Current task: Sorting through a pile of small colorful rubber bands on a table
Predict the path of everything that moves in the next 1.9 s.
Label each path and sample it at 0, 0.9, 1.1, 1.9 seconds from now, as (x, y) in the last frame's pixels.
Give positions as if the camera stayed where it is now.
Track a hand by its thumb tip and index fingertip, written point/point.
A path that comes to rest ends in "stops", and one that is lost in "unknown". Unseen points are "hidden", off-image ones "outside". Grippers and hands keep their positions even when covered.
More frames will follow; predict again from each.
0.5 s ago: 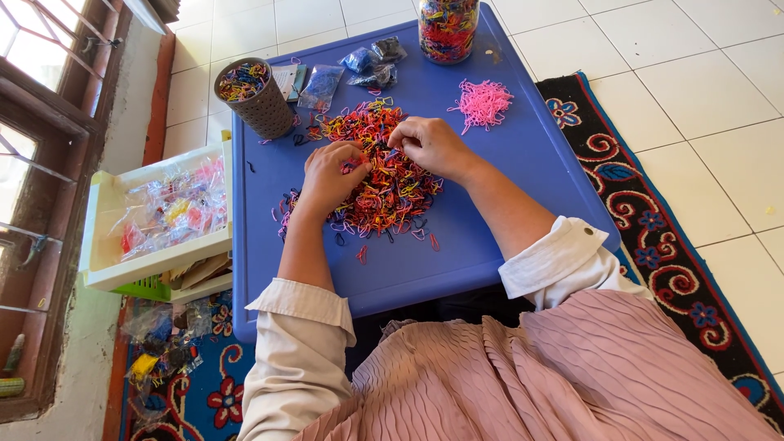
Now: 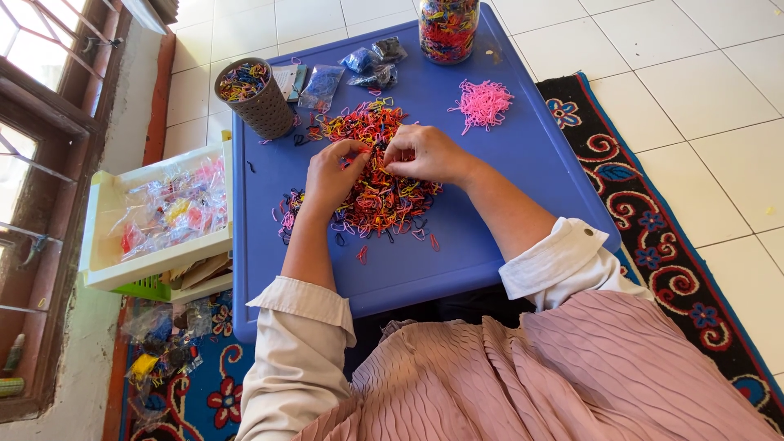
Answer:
left hand: (366, 155)/(366, 148) (384, 171)/(383, 153) stops
right hand: (388, 169)/(388, 165) (388, 147)/(386, 138) (397, 145)/(393, 144) (393, 154)/(390, 155)

